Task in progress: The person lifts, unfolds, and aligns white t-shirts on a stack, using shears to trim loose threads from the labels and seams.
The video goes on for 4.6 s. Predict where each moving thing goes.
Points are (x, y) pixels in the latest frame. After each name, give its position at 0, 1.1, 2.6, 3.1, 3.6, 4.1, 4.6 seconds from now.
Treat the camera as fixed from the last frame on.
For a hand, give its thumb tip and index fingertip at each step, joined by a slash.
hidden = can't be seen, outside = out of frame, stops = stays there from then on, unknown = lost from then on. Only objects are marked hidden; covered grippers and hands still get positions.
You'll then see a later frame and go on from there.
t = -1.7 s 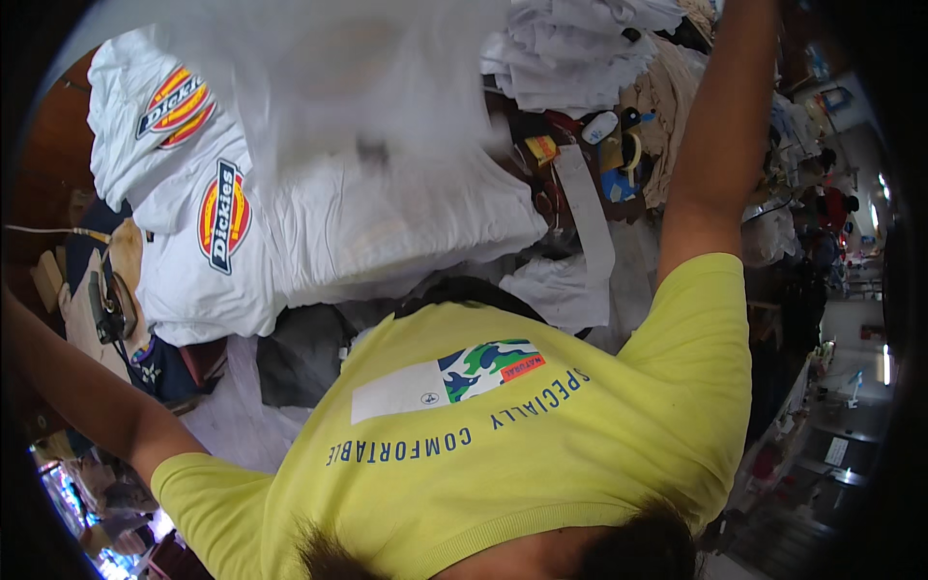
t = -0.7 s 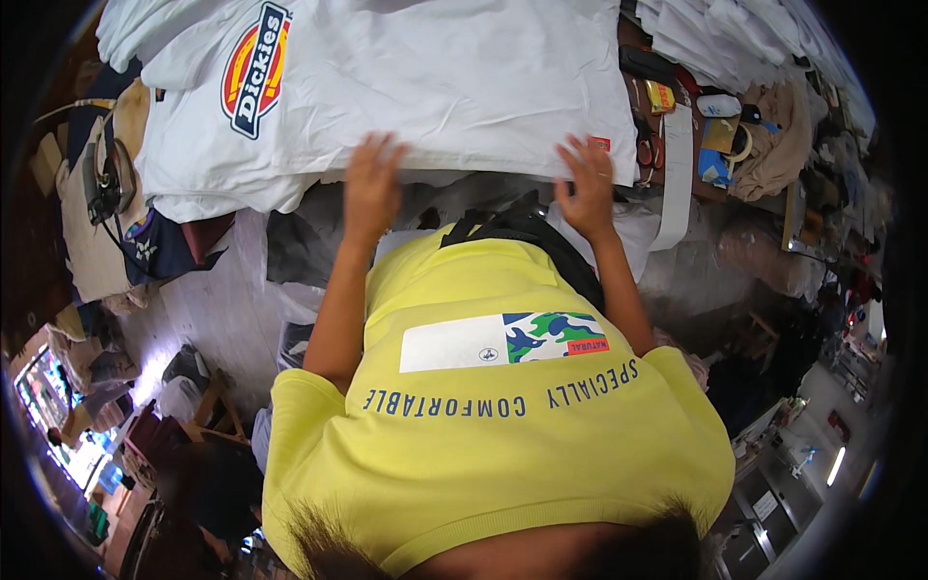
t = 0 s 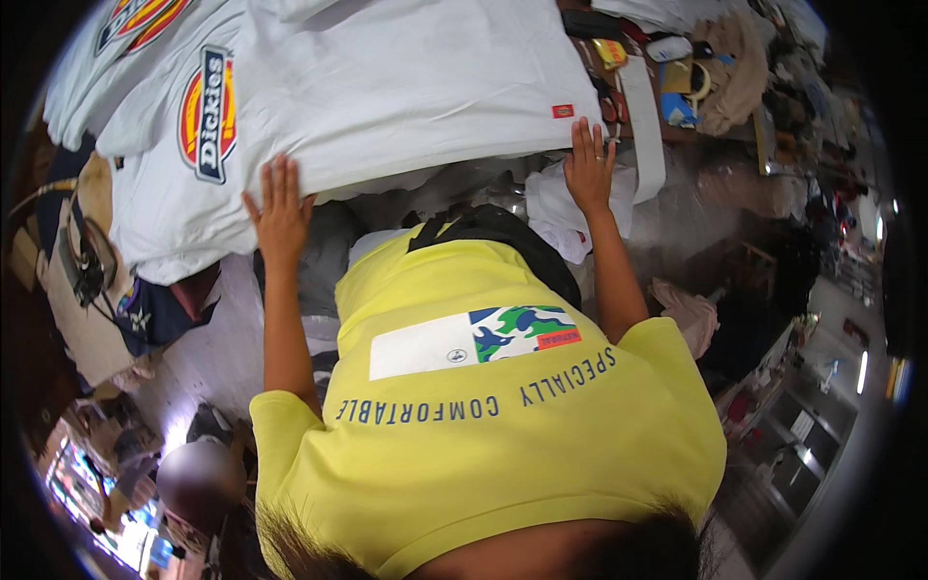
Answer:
white Dickies tank top: (406, 87) (425, 60) (433, 58) (440, 61) (447, 60) (454, 65) (459, 68)
left hand: (311, 194)/(290, 159) (236, 110)/(223, 120) (408, 118)/(402, 109) (490, 130)/(494, 136) (502, 124)/(502, 125) (503, 122)/(503, 131) (521, 130)/(520, 129)
right hand: (572, 157)/(576, 124) (567, 70)/(576, 75) (518, 148)/(508, 139) (529, 154)/(527, 145) (531, 152)/(529, 142) (538, 156)/(535, 146) (547, 161)/(543, 150)

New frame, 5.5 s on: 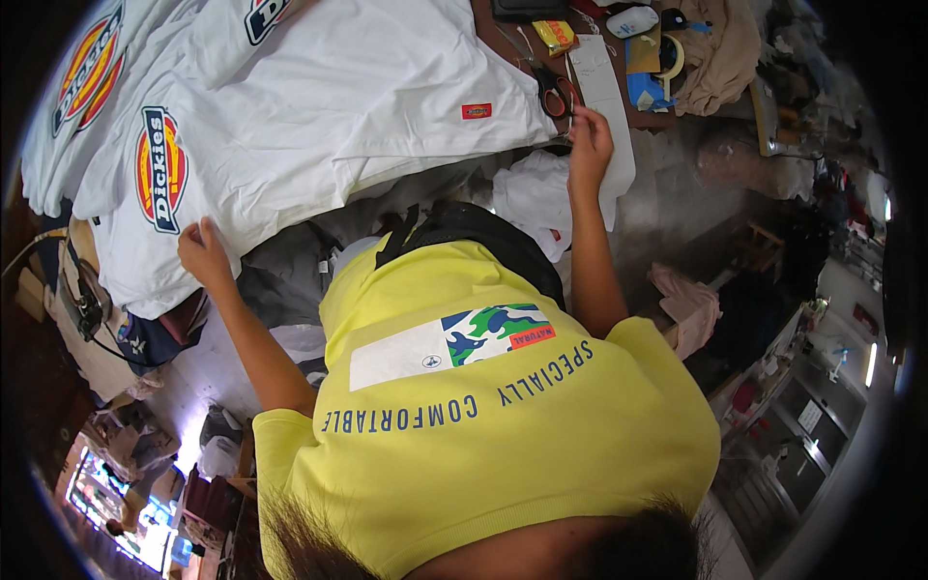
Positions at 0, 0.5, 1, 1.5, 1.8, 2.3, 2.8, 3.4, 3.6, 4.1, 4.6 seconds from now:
white Dickies tank top: (355, 94) (362, 82) (369, 83) (403, 76) (369, 88) (369, 115) (355, 98) (376, 131) (374, 122) (388, 113) (402, 122)
left hand: (207, 220)/(196, 225) (222, 189)/(215, 191) (470, 151)/(489, 159) (350, 159)/(348, 150) (223, 180)/(210, 185) (252, 289)/(247, 296) (247, 179)/(232, 171) (248, 239)/(243, 232) (244, 130)/(231, 127) (292, 62)/(272, 63) (300, 186)/(343, 171)
right hand: (574, 117)/(571, 110) (532, 106)/(543, 106) (539, 135)/(529, 134) (576, 148)/(574, 147) (541, 84)/(551, 83) (572, 164)/(578, 161) (466, 41)/(484, 32) (537, 101)/(536, 89) (483, 30)/(493, 31) (462, 20)/(483, 6) (523, 37)/(513, 28)

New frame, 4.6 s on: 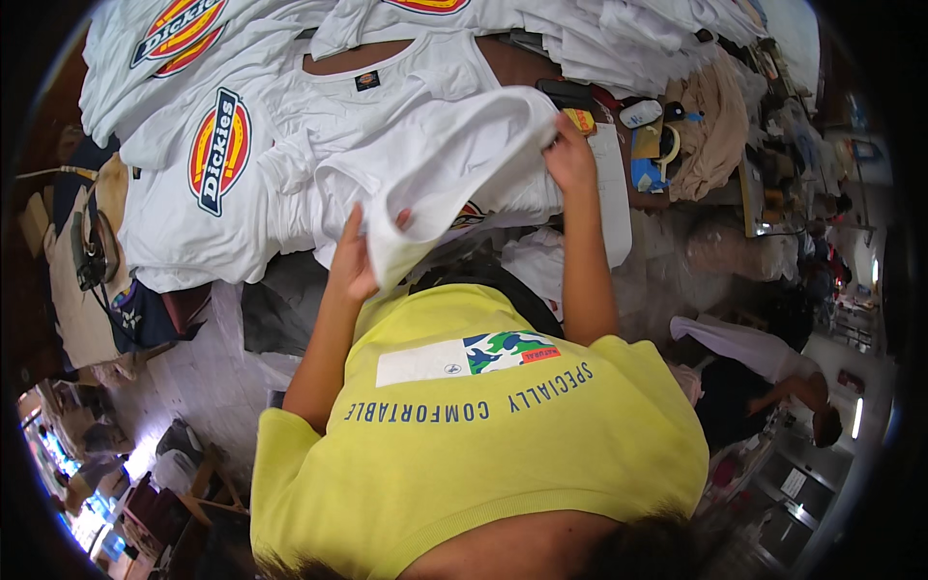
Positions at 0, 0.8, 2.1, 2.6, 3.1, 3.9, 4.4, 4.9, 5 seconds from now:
white Dickies tank top: (450, 174) (444, 275) (425, 188) (415, 186) (410, 186) (403, 183) (414, 174) (409, 180) (409, 182)
small piece of yellowish masking tape: hidden hidden hidden hidden hidden hidden (662, 180) (666, 185) (638, 168)
left hand: (352, 207)/(392, 204) (213, 318)/(231, 289) (250, 118)/(230, 110) (301, 152)/(306, 158) (294, 144)/(302, 144) (302, 155)/(304, 143) (304, 148)/(307, 142) (318, 152)/(314, 151) (319, 152)/(318, 147)
right hand: (555, 120)/(547, 112) (654, 192)/(632, 171) (516, 93)/(500, 98) (512, 90)/(496, 94) (561, 104)/(554, 111) (671, 167)/(660, 170) (658, 183)/(656, 181) (659, 185)/(659, 186) (635, 169)/(635, 168)

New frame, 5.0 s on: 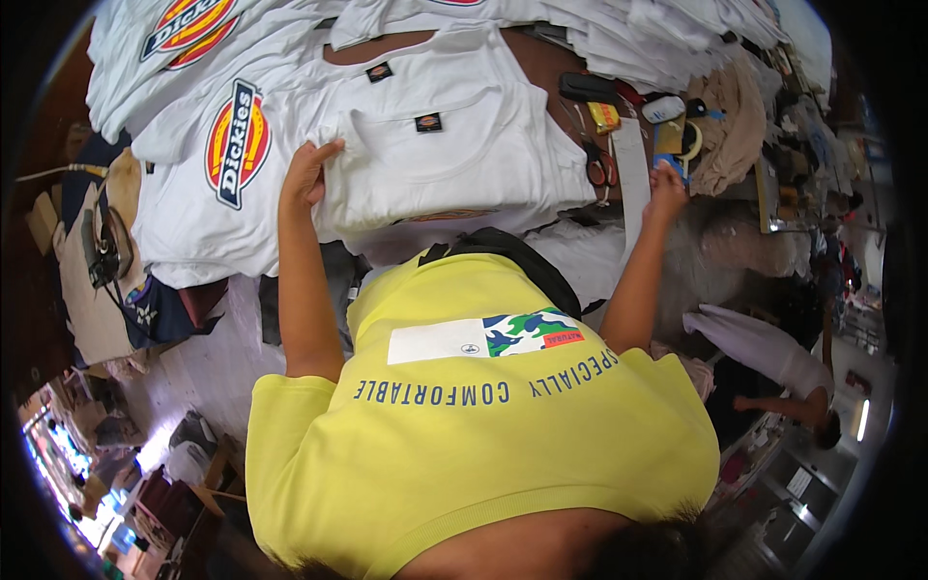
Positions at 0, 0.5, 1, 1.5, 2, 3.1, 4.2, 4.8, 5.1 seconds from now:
white Dickies tank top: (432, 174) (433, 170) (443, 173) (432, 180) (439, 182) (440, 162) (467, 153) (472, 159) (479, 159)
small piece of yellowish masking tape: (660, 162) (352, 155) (338, 154) (348, 115) stops
left hand: (342, 144)/(340, 139) (340, 148)/(342, 140) (336, 151)/(337, 143) (327, 135)/(331, 135) (320, 133)/(335, 132) (297, 133)/(291, 123) (410, 108)/(398, 87) (512, 46)/(517, 63) (479, 23)/(504, 46)
right hand: (656, 163)/(655, 162) (353, 153)/(366, 117) (342, 153)/(368, 133) (492, 111)/(511, 101) (539, 90)/(525, 96) (540, 70)/(544, 64) (593, 163)/(585, 163) (555, 223)/(567, 211) (562, 232)/(567, 205)

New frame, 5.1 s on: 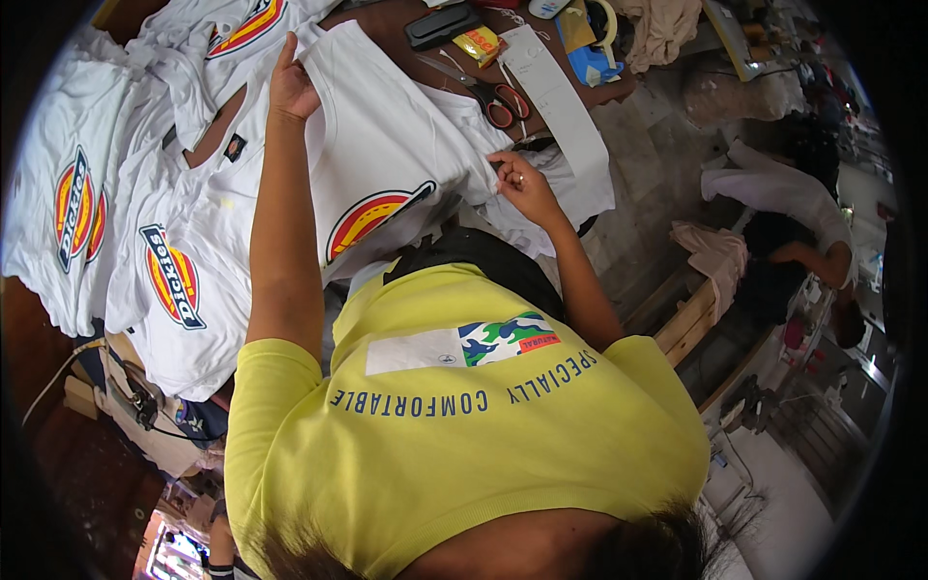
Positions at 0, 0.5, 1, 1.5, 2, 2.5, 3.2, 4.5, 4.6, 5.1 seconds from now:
white Dickies tank top: (370, 167) (358, 171) (350, 180) (335, 190) (341, 197) (342, 195) (341, 182) (326, 192) (324, 194) (325, 206)
left hand: (290, 37)/(333, 36) (256, 55)/(318, 42) (220, 93)/(306, 58) (214, 122)/(264, 101) (222, 151)/(247, 139) (227, 169)/(256, 135) (271, 106)/(306, 95) (329, 275)/(314, 266) (332, 276)/(319, 267) (328, 324)/(316, 325)
right hand: (498, 188)/(489, 159) (468, 190)/(461, 159) (465, 199)/(464, 180) (464, 206)/(454, 179) (453, 209)/(465, 190) (468, 198)/(472, 192) (508, 173)/(516, 159) (210, 208)/(196, 210) (214, 215)/(197, 217) (256, 147)/(243, 143)

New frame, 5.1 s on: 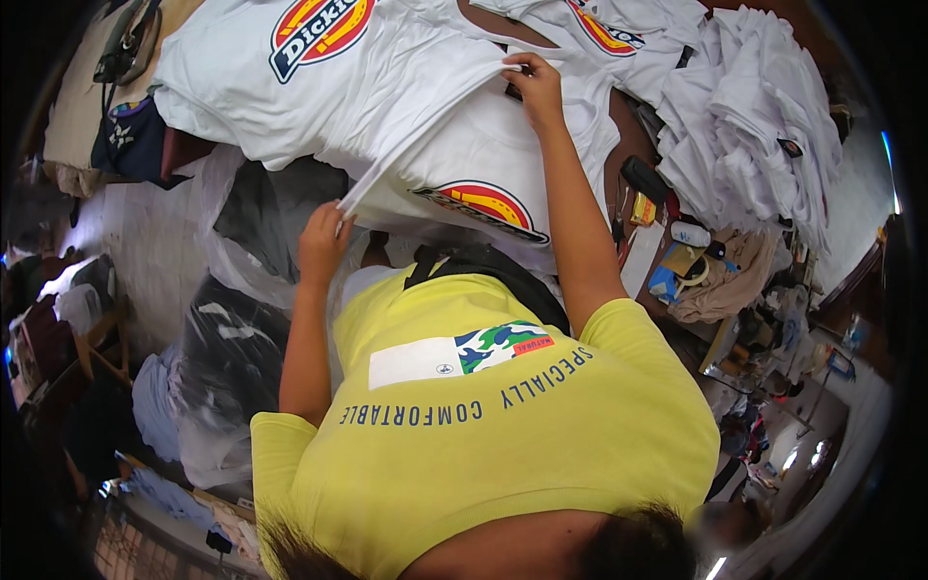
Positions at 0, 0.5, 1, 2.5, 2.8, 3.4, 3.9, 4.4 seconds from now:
white Dickies tank top: (478, 159) (479, 158) (477, 169) (484, 160) (484, 159) (483, 160) (499, 176) (619, 136)
left hand: (351, 219)/(345, 208) (412, 263)/(431, 247) (415, 266)/(428, 253) (330, 197)/(329, 190) (333, 198)/(332, 194) (330, 196)/(325, 195) (288, 115)/(284, 107) unknown
right hand: (503, 72)/(505, 58) (536, 90)/(549, 80) (537, 91)/(550, 82) (556, 278)/(561, 265) (545, 278)/(564, 263) (541, 275)/(551, 269) (609, 289)/(620, 288) (789, 271)/(803, 236)

